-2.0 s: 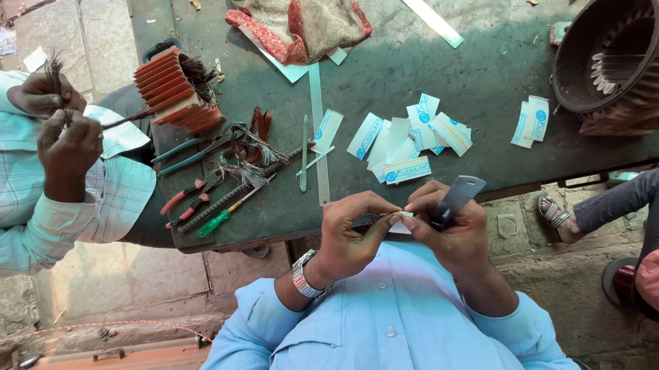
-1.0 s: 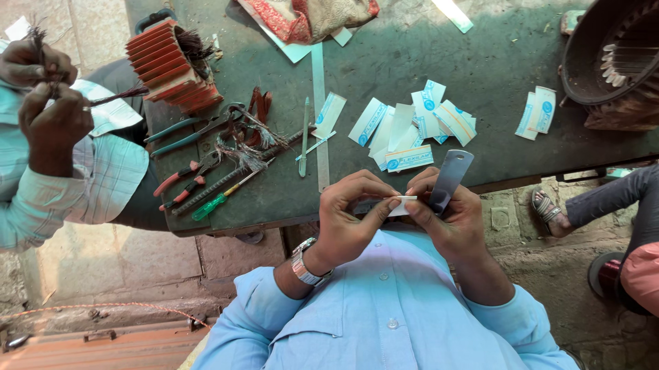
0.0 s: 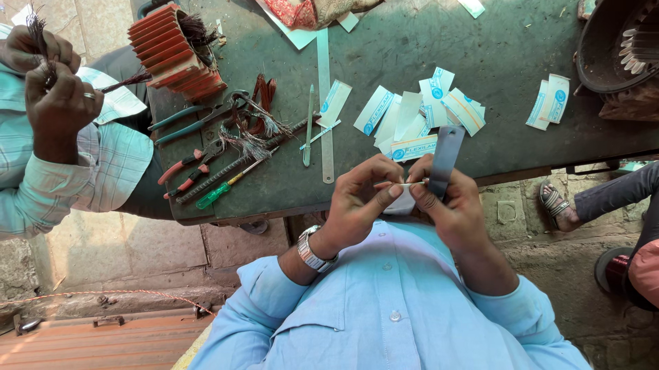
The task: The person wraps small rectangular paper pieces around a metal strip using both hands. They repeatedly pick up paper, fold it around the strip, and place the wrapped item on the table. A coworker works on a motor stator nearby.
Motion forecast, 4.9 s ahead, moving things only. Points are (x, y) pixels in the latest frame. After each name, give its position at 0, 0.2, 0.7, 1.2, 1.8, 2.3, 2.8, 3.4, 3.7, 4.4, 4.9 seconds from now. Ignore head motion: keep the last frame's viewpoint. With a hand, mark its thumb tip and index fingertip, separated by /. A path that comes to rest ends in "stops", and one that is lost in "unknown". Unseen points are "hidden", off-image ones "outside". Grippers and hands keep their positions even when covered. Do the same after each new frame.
short steel ruler: (444, 164) (448, 149) (449, 158) (444, 151) (384, 180) (382, 176) (385, 185) (500, 137) (455, 148) (412, 165) (445, 150)
white paper piece with blue print: (401, 199) (401, 208) (397, 194) (398, 204) (388, 201) (389, 196) (392, 210) (364, 173) (356, 187) (370, 189) (373, 159)
left hand: (399, 191)/(398, 186) (397, 184)/(395, 182) (394, 178)/(391, 176) (393, 185)/(395, 182) (385, 189)/(378, 188) (386, 189)/(379, 186) (392, 199)/(386, 193) (344, 164)/(343, 162) (348, 163)/(349, 158) (372, 194)/(368, 187) (382, 188)/(377, 161)
right hand: (415, 189)/(413, 185) (417, 184)/(412, 182) (402, 185)/(405, 178) (409, 184)/(402, 180) (402, 190)/(391, 179) (396, 189)/(381, 171) (401, 195)/(385, 178) (493, 163)/(492, 144) (445, 170)/(450, 142) (396, 187)/(405, 152) (409, 180)/(427, 159)

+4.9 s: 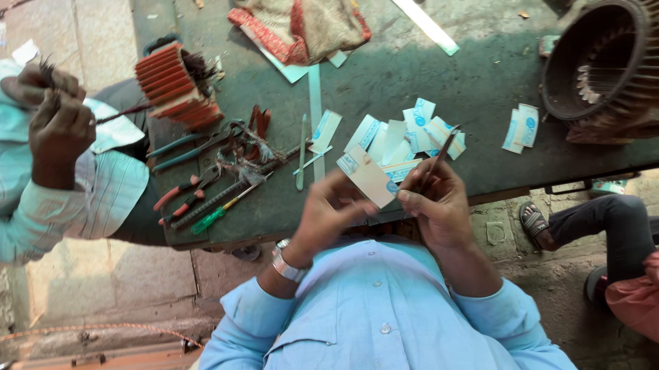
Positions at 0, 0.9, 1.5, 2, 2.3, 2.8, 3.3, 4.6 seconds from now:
short steel ruler: (435, 166) hidden hidden hidden (430, 189) (390, 189) (351, 188) (330, 213)
white paper piece with blue print: (368, 176) (372, 193) (367, 197) (342, 210) (312, 201) (334, 208) (327, 230) (327, 228)
left hand: (377, 203)/(372, 178) (392, 220)/(388, 228) (384, 225)/(385, 236) (364, 235)/(360, 244) (328, 227)/(324, 244) (343, 228)/(352, 246) (333, 259)/(333, 257) (331, 222)/(338, 213)
right hand: (402, 195)/(418, 176) (397, 214)/(379, 191) (396, 220)/(374, 199) (375, 226)/(358, 209) (435, 206)/(423, 178) (356, 232)/(343, 200) (345, 223)/(339, 183) (344, 223)/(336, 209)

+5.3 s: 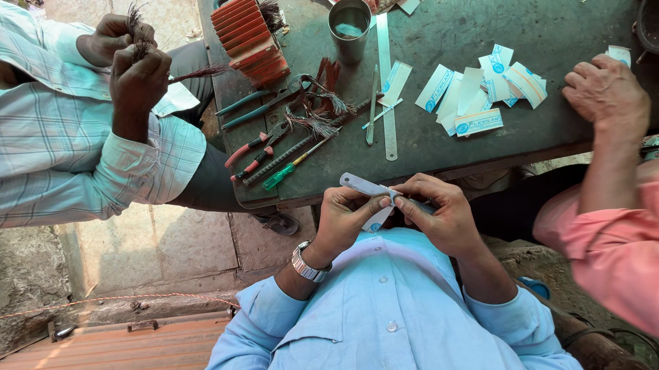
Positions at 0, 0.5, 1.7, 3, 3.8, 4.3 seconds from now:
short steel ruler: (383, 193) (385, 199) (382, 197) (443, 197) (464, 193) (469, 181)
white paper piece with blue print: (379, 214) (378, 221) (375, 221) (432, 216) (449, 214) (457, 201)
left hand: (386, 203)/(389, 192) (385, 207)/(388, 199) (380, 203)/(380, 200) (432, 205)/(434, 201) (452, 200)/(451, 197) (469, 185)/(470, 183)
right hand: (398, 202)/(389, 189) (398, 208)/(390, 196) (394, 205)/(388, 194) (455, 209)/(450, 192) (479, 204)/(476, 186) (490, 194)/(479, 174)

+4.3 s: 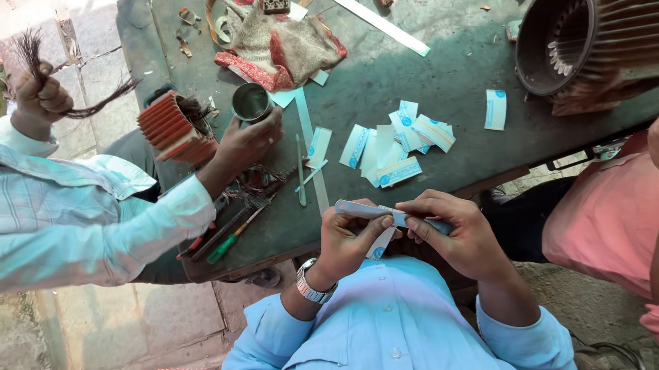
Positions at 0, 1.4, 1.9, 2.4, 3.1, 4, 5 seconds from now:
short steel ruler: (389, 217) (384, 213) (374, 214) (358, 211) (365, 217) (389, 220) (466, 170)
white paper piece with blue print: (382, 237) (376, 236) (375, 242) (370, 246) (354, 248) (376, 225) (425, 208)
left hand: (389, 221)/(392, 217) (385, 217)/(387, 214) (384, 220)/(387, 217) (377, 214)/(381, 214) (360, 224)/(358, 210) (372, 217)/(374, 211) (422, 202)/(423, 190)
right hand: (409, 225)/(397, 209) (402, 219)/(393, 198) (390, 217)/(378, 202) (385, 223)/(376, 211) (372, 229)/(369, 210) (387, 220)/(388, 214) (433, 207)/(434, 200)

